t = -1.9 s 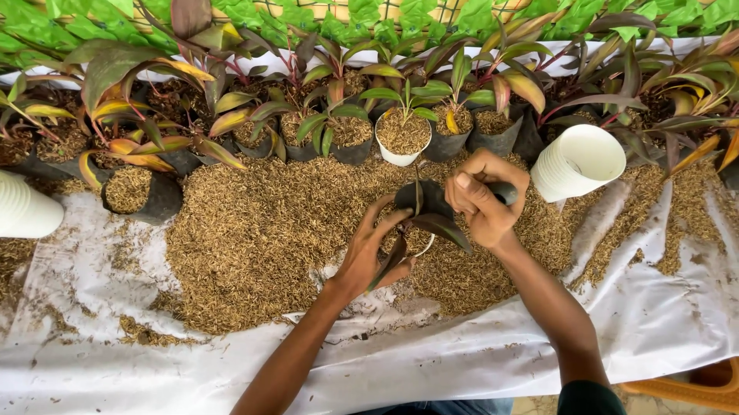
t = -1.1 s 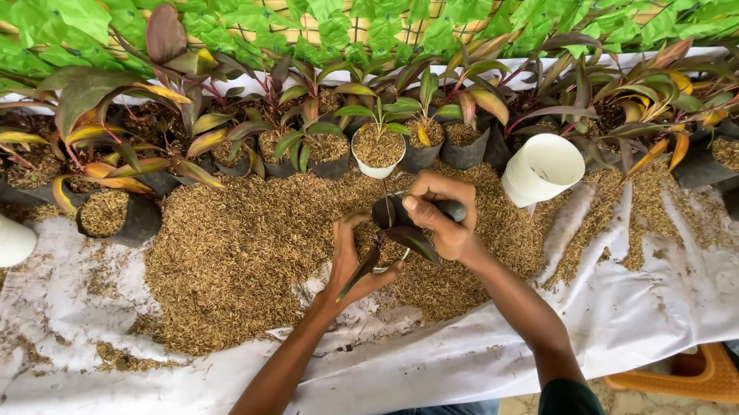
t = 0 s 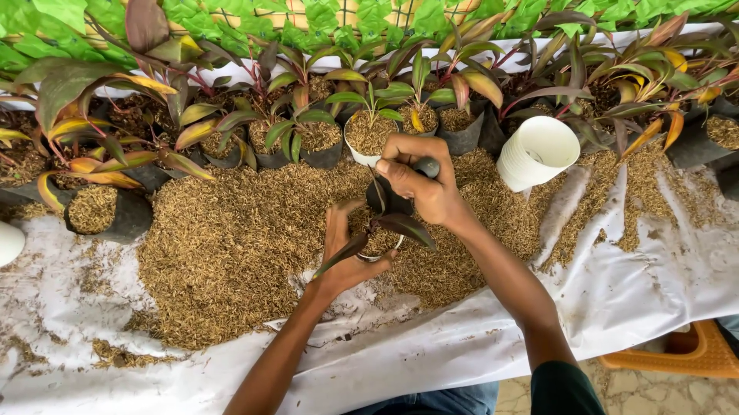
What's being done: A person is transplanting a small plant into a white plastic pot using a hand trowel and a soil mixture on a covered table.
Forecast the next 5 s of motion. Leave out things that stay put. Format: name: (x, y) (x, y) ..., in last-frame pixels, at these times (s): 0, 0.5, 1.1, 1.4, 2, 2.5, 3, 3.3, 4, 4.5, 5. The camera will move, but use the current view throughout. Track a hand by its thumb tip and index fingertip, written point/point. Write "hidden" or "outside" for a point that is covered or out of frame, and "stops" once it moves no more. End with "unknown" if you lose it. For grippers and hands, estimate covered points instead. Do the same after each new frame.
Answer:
black hand trowel: (401, 188) (398, 189) (400, 192) (400, 192) (402, 189) (407, 191) (403, 192) (413, 197) (406, 189) (404, 195) (400, 198)
left hand: (392, 252)/(366, 203) (391, 249)/(370, 210) (392, 249)/(371, 216) (392, 250)/(373, 224) (393, 251)/(368, 228) (392, 252)/(364, 200) (390, 254)/(354, 199) (394, 256)/(351, 189) (390, 259)/(356, 185) (391, 258)/(359, 187) (391, 257)/(362, 191)
right hand: (380, 163)/(394, 185) (376, 165)/(391, 187) (378, 170)/(393, 192) (379, 173)/(394, 196) (379, 173)/(396, 197) (399, 175)/(407, 191) (401, 170)/(404, 190) (425, 181)/(425, 199) (403, 163)/(411, 183) (398, 172)/(406, 193) (395, 178)/(403, 198)

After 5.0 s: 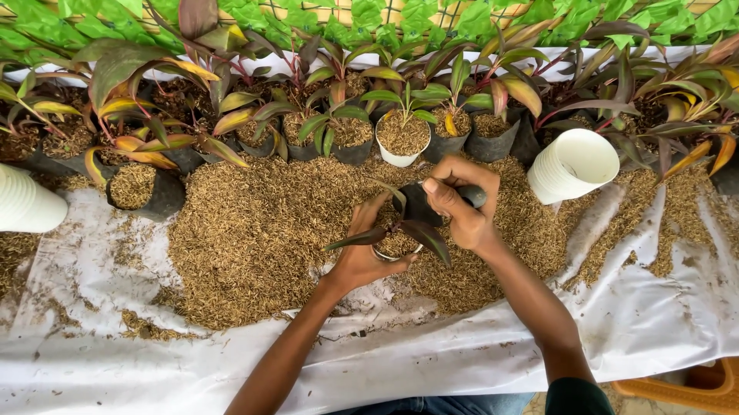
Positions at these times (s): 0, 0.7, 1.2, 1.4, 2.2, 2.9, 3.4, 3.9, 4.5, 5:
black hand trowel: (432, 202) (463, 199) (455, 192) (457, 186) (458, 195) (447, 207) (454, 216) (443, 228) (426, 221) (440, 213)
left hand: (414, 260)/(391, 192) (411, 259)/(384, 202) (413, 259)/(395, 211) (413, 259)/(394, 213) (411, 259)/(397, 223) stops
right hand: (428, 181)/(434, 202) (480, 183)/(470, 199) (465, 146)/(466, 168) (483, 137)/(482, 158) (482, 155)/(476, 167) (451, 177)/(442, 165) (462, 196)/(442, 186) (450, 206)/(431, 199) (425, 207)/(408, 200) (444, 198)/(427, 193)

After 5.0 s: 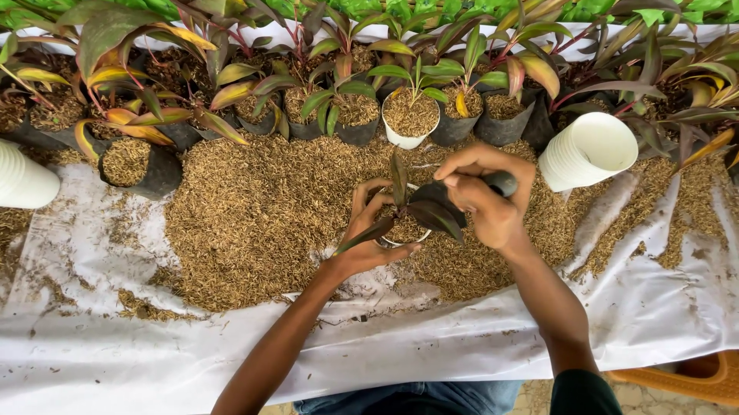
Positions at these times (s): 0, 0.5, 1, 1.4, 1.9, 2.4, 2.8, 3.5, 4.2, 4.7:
black hand trowel: (453, 197) (460, 191) (531, 208) (526, 255) (468, 229) (466, 222) (476, 215) (451, 210) (515, 254) (445, 236)
left hand: (418, 246)/(402, 207) (404, 239)/(400, 212) (396, 228)/(393, 212) (400, 225)/(398, 211) (403, 224)/(394, 214) (401, 222)/(390, 217) (401, 221)/(390, 218) (402, 221)/(392, 206) (403, 222)/(397, 214) (400, 228)/(398, 198)
right hand: (457, 182)/(440, 176) (464, 174)/(446, 168) (579, 190)/(567, 190) (576, 306)/(559, 294) (472, 221)/(458, 228) (461, 204)/(447, 205) (471, 195)/(455, 193) (449, 190)/(433, 190) (571, 296)/(558, 297) (444, 227)/(427, 235)

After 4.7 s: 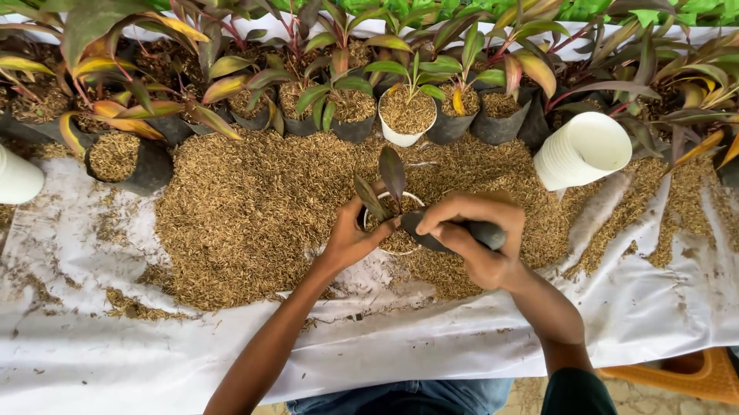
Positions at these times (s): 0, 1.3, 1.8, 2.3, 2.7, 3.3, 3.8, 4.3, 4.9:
black hand trowel: (445, 233) (431, 240) (428, 242) (447, 247) (434, 249) (431, 249) (499, 253) (494, 253) (472, 264)
left hand: (396, 225)/(395, 195) (376, 241)/(393, 192) (365, 250)/(389, 198) (366, 236)/(384, 183) (371, 240)/(388, 184) (377, 261)/(393, 194) (379, 237)/(388, 214) (387, 249)/(389, 237) (392, 242)/(393, 223)
right hand: (444, 224)/(427, 232) (424, 238)/(406, 246) (428, 238)/(407, 244) (459, 245)/(438, 245) (440, 248)/(417, 250) (436, 253)/(417, 259) (528, 268)/(512, 254) (519, 270)/(496, 258) (479, 280)/(459, 278)

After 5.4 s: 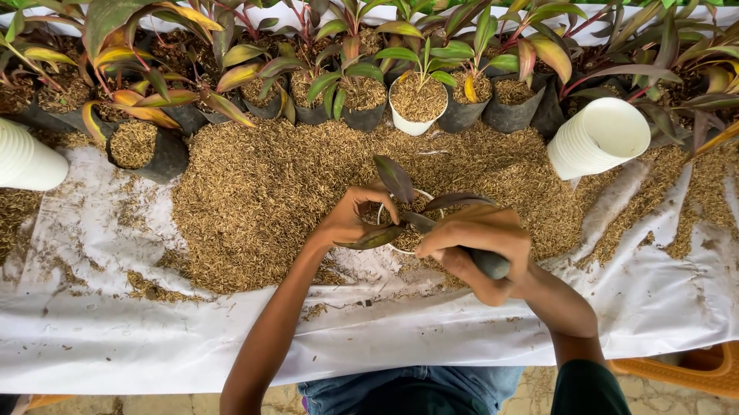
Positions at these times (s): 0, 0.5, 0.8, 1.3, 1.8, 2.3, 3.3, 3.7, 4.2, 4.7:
black hand trowel: (448, 240) (459, 242) (449, 240) (455, 240) (441, 236) (500, 242) (449, 225) (443, 245) (445, 254) (442, 249)
left hand: (395, 234)/(398, 223) (392, 233)/(395, 223) (389, 231)/(396, 222) (390, 230)/(397, 220) (391, 230)/(398, 216) (401, 224)/(409, 191) (409, 223)/(409, 214) (408, 224)/(410, 213) (407, 223)/(409, 211) (400, 223)/(408, 210)
right hand: (446, 249)/(420, 260) (457, 249)/(430, 259) (446, 248)/(422, 258) (453, 251)/(428, 260) (444, 245)/(419, 253) (501, 253)/(477, 256) (440, 225)/(421, 233) (427, 252)/(410, 264) (433, 267)/(418, 280) (442, 263)/(424, 272)

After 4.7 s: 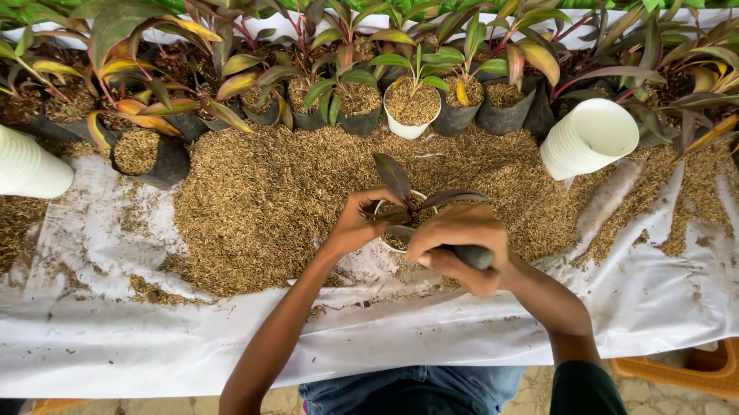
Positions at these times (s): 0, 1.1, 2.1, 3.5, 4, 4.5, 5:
black hand trowel: (433, 244) (445, 230) (450, 218) (465, 202) (476, 196) (480, 190) (463, 193)
left hand: (397, 223)/(404, 211) (393, 228)/(398, 197) (396, 234)/(403, 195) (395, 234)/(409, 214) (395, 234)/(409, 209) (394, 235)/(407, 209) (392, 236)/(404, 213)
right hand: (433, 258)/(416, 267) (440, 240)/(431, 248) (446, 223)/(438, 234) (467, 201)/(456, 207) (478, 184)/(466, 191) (480, 173)/(467, 176) (463, 176)/(455, 183)

